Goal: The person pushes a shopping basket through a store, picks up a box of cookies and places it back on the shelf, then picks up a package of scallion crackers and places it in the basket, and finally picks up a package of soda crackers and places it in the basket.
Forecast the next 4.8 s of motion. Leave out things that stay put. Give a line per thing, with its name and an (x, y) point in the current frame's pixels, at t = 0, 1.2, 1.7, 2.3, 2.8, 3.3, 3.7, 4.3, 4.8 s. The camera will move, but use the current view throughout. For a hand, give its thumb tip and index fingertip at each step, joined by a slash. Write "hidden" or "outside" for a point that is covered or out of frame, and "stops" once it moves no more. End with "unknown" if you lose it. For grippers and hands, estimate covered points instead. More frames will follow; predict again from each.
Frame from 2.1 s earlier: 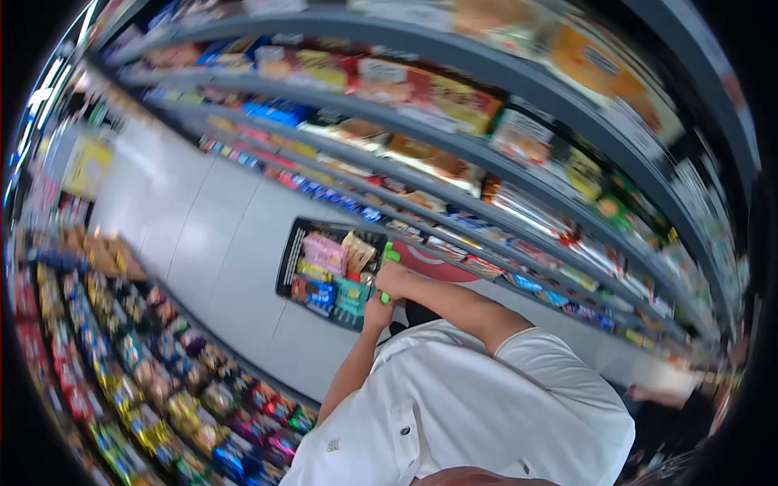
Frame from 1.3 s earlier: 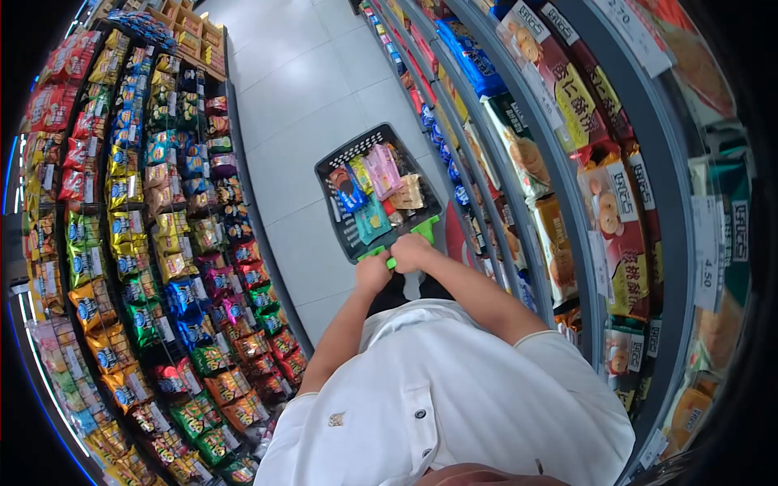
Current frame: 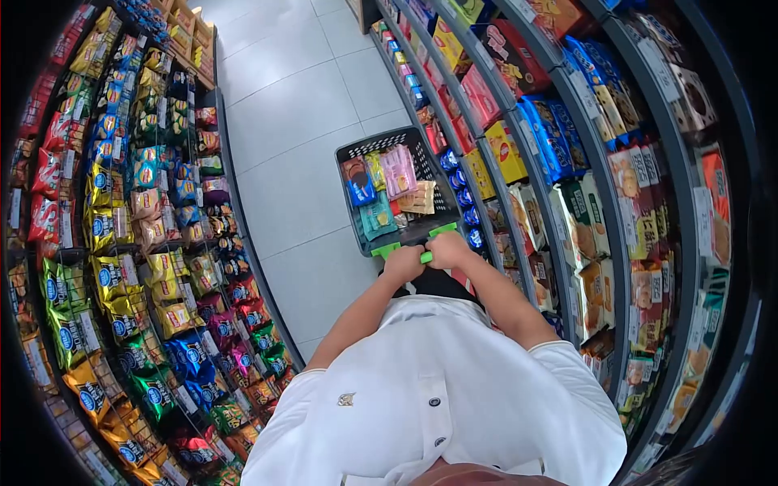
black shopping basket with green handle: (396, 191) (360, 117) (344, 87) (341, 64) (333, 46) (327, 35) (321, 24) (317, 14) (318, 12)
left hand: (421, 263)/(422, 255) (379, 145)/(375, 139) (353, 102)/(351, 99) (339, 65)/(339, 65) (331, 42)/(332, 41) (324, 24)/(324, 25) (315, 9)/(316, 9) outside outside
right hand: (430, 262)/(435, 255) (391, 137)/(392, 135) (360, 99)/(362, 98) (344, 60)/(350, 61) (339, 32)/(340, 35) (331, 19)/(333, 21) (320, 8)/(324, 8) outside outside/(313, 2)

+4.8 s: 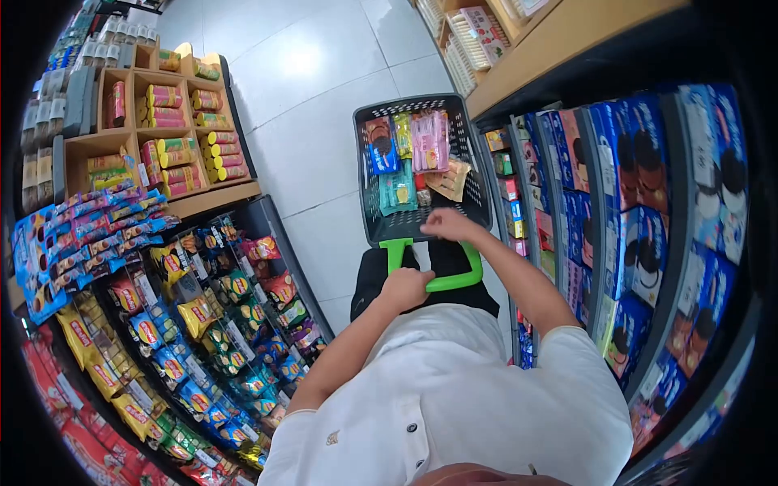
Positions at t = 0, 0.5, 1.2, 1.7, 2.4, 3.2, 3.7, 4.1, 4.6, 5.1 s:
blue and brown Oreo cookie box: (382, 146) (382, 151) (405, 152) (415, 181) (476, 181) (493, 202) (525, 201) (529, 199) (543, 196) (634, 164)
left hand: (426, 288)/(426, 283) (423, 292)/(427, 280) (420, 267)/(421, 251) (344, 171)/(346, 138) (465, 170)/(472, 129) (493, 234)/(518, 185) (513, 185)/(520, 156) (520, 163)/(513, 136) (548, 157)/(552, 136) (627, 125)/(635, 116)
right hand: (421, 231)/(429, 227) (386, 170)/(403, 164) (413, 152)/(414, 154) (462, 205)/(459, 174) (551, 264)/(549, 233) (588, 264)/(581, 228) (578, 293)/(571, 264) (577, 294)/(564, 258) (563, 264)/(568, 249) (643, 225)/(656, 226)

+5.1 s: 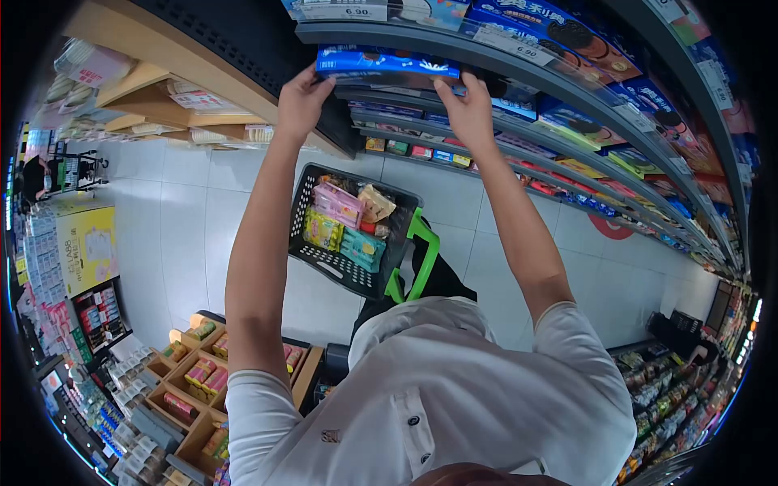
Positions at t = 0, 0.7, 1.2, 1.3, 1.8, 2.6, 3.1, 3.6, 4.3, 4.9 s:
black shopping basket with green handle: (353, 231) (353, 231) (353, 231) (353, 231) (353, 231) (346, 225) (335, 230) (304, 226) (260, 217) (232, 211)
left hand: (333, 78)/(332, 61) (340, 68)/(335, 54) (338, 68)/(331, 52) (338, 70)/(330, 51) (340, 74)/(328, 53) (404, 293)/(393, 277) (398, 289)/(387, 286) (347, 285)/(339, 283) (286, 264)/(280, 262) (245, 248)/(240, 245)
right hand: (437, 84)/(450, 62) (443, 84)/(452, 67) (444, 84)/(452, 66) (443, 85)/(452, 65) (441, 89)/(453, 66) (421, 295)/(410, 276) (396, 271)/(394, 267) (354, 256)/(353, 251) (290, 238)/(289, 234) (245, 220)/(245, 218)

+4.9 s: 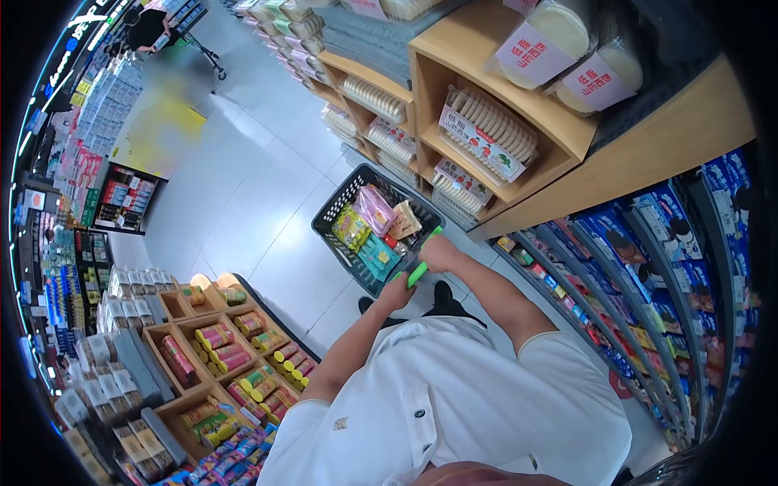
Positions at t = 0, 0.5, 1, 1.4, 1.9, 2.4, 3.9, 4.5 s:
black shopping basket with green handle: (377, 228) (346, 226) (355, 246) (359, 268) (358, 283) (357, 275) (464, 320) (527, 330)
left hand: (416, 287)/(408, 280) (371, 299)/(368, 289) (346, 316)/(346, 306) (339, 328)/(339, 319) (337, 343)/(338, 337) (317, 331)/(321, 325) (403, 288)/(402, 288) (469, 308)/(473, 311)
right hand: (434, 264)/(432, 262) (395, 283)/(396, 281) (371, 315)/(373, 312) (356, 330)/(358, 328) (353, 347)/(355, 345) (332, 337)/(336, 337) (391, 303)/(394, 308) (463, 315)/(464, 317)

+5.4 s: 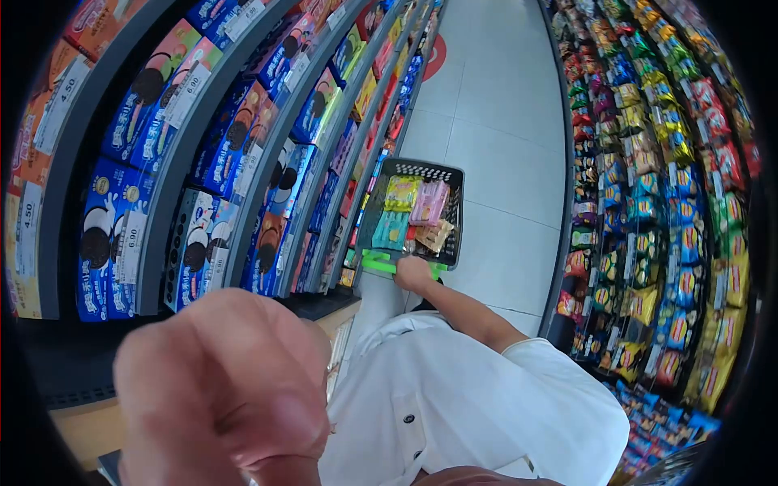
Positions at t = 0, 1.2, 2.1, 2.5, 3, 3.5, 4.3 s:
black shopping basket with green handle: (411, 215) (422, 128) (430, 89) (441, 72) (447, 60) (446, 47) (449, 32)
right hand: (397, 274)/(403, 273) (412, 185)/(416, 180) (426, 135)/(434, 136) (431, 109)/(436, 112) (437, 87)/(441, 90) (438, 70)/(443, 74) (446, 53)/(450, 56)

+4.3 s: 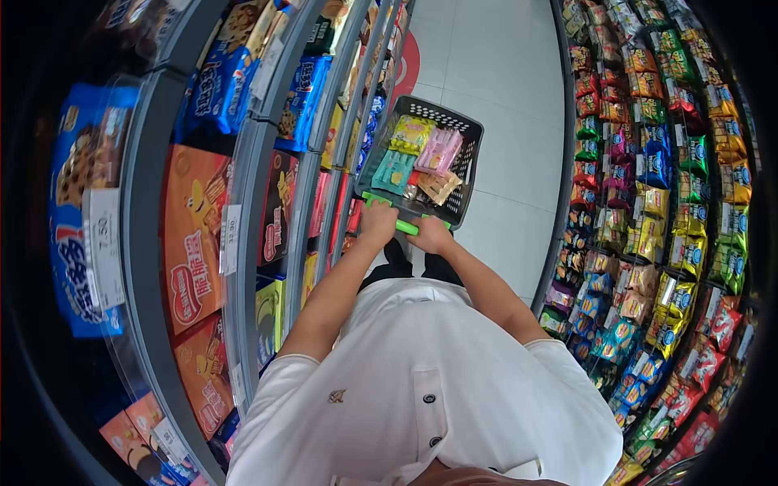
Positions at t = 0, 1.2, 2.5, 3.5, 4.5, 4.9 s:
black shopping basket with green handle: (419, 163) (450, 127) (451, 129) (453, 126) (451, 105) (447, 100)
beige cracker package: (439, 186) (457, 157) (469, 155) (451, 148) (451, 129) (451, 129)
pink cracker package: (439, 151) (439, 151) (439, 131) (469, 102) stops
left hand: (390, 219)/(392, 218) (405, 186)/(408, 182) (408, 185)/(414, 179) (409, 184)/(414, 177) (407, 160)/(407, 161) (418, 155)/(417, 154)
right hand: (408, 238)/(416, 232) (451, 161)/(459, 159) (445, 135)/(453, 136) (441, 161)/(453, 160) (426, 167)/(434, 166) (436, 161)/(446, 159)

